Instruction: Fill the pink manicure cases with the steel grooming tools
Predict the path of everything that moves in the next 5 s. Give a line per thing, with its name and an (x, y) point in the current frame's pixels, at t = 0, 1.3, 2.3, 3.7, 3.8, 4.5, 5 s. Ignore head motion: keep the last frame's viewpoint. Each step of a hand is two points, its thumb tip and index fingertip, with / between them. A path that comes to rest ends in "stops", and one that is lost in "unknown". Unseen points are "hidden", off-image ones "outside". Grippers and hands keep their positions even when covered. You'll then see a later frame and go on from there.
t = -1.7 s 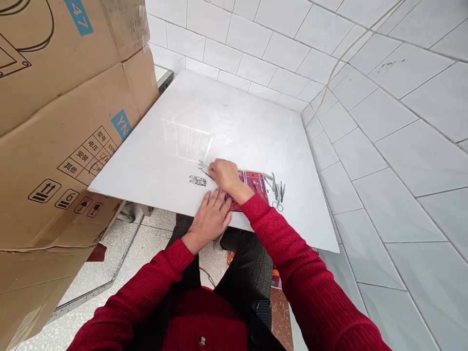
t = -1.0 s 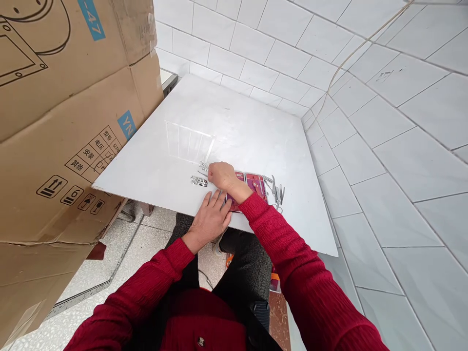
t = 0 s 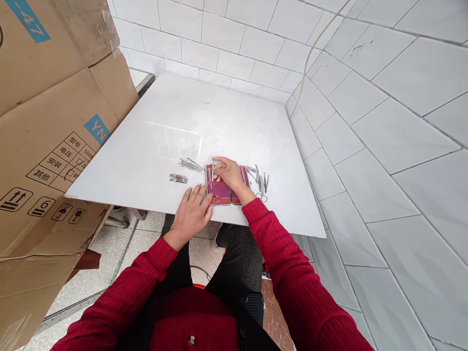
flat steel nail file: hidden hidden hidden hidden hidden (186, 166) (209, 164)
right hand: (212, 169)/(210, 161) (219, 169)/(210, 168) (195, 166)/(195, 171) (192, 165)/(191, 168) (192, 165)/(191, 168) (191, 165)/(190, 167) (208, 167)/(208, 158)

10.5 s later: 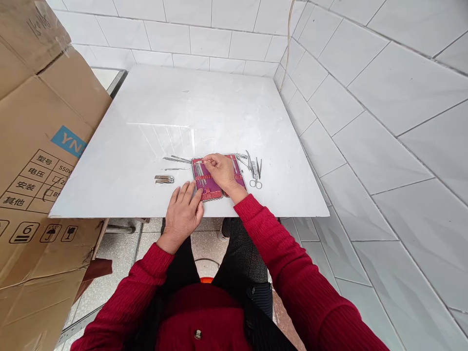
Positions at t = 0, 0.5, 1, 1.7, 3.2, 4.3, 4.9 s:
thin steel needle tool: (177, 169) (177, 169) (177, 169) (177, 169) (172, 171) (182, 174) (181, 178)
right hand: (206, 162)/(202, 162) (206, 162)/(202, 163) (206, 163)/(202, 163) (205, 163)/(201, 164) (176, 169)/(177, 173) (199, 166)/(199, 167) (181, 171)/(182, 167)

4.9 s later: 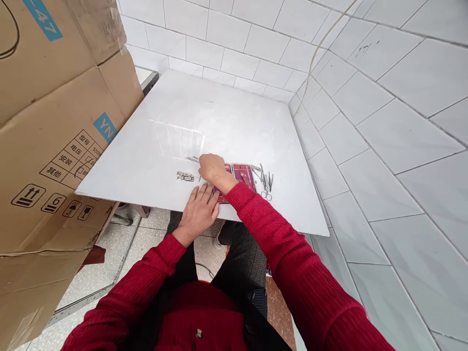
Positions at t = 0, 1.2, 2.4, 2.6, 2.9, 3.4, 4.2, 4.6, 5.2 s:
thin steel needle tool: (200, 176) (221, 166) (218, 175) hidden hidden hidden (219, 175) stops
thin steel pick: hidden hidden hidden hidden hidden (205, 170) (225, 163) (224, 165) (223, 168)
right hand: (201, 171)/(201, 167) (225, 166)/(220, 158) (219, 168)/(215, 169) (205, 171)/(203, 175) (197, 173)/(197, 176) (208, 170)/(207, 171) (227, 172)/(224, 154) (225, 172)/(222, 155) (226, 169)/(222, 159)

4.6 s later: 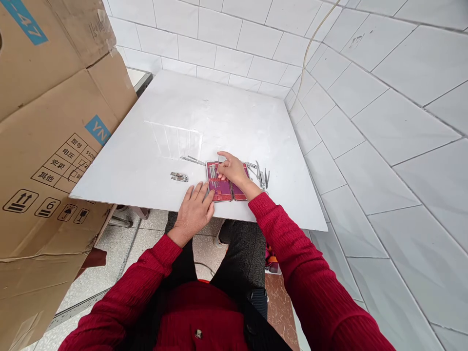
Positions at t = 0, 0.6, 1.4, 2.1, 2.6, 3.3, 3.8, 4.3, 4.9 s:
right hand: (219, 171)/(217, 154) (221, 168)/(217, 158) (220, 170)/(214, 167) (219, 171)/(214, 171) (205, 168)/(203, 164) (202, 167)/(199, 164) (201, 165)/(200, 168) (200, 169)/(199, 169) (204, 169)/(202, 171)

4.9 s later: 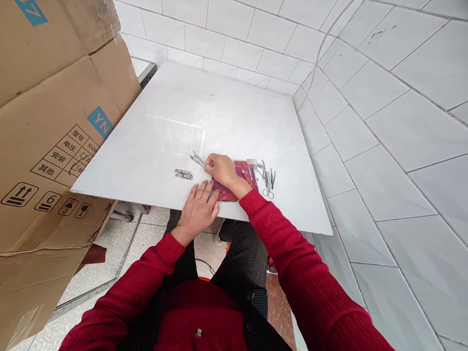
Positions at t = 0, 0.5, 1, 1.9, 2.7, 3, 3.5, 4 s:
steel cuticle pusher: (201, 160) (214, 157) (223, 158) (237, 150) (244, 150) (243, 152) stops
right hand: (209, 167)/(207, 168) (219, 165)/(219, 163) (229, 159)/(229, 162) (239, 153)/(233, 159) (241, 154)/(238, 155) (238, 156)/(236, 155) (238, 157)/(238, 158) (240, 155)/(239, 160)

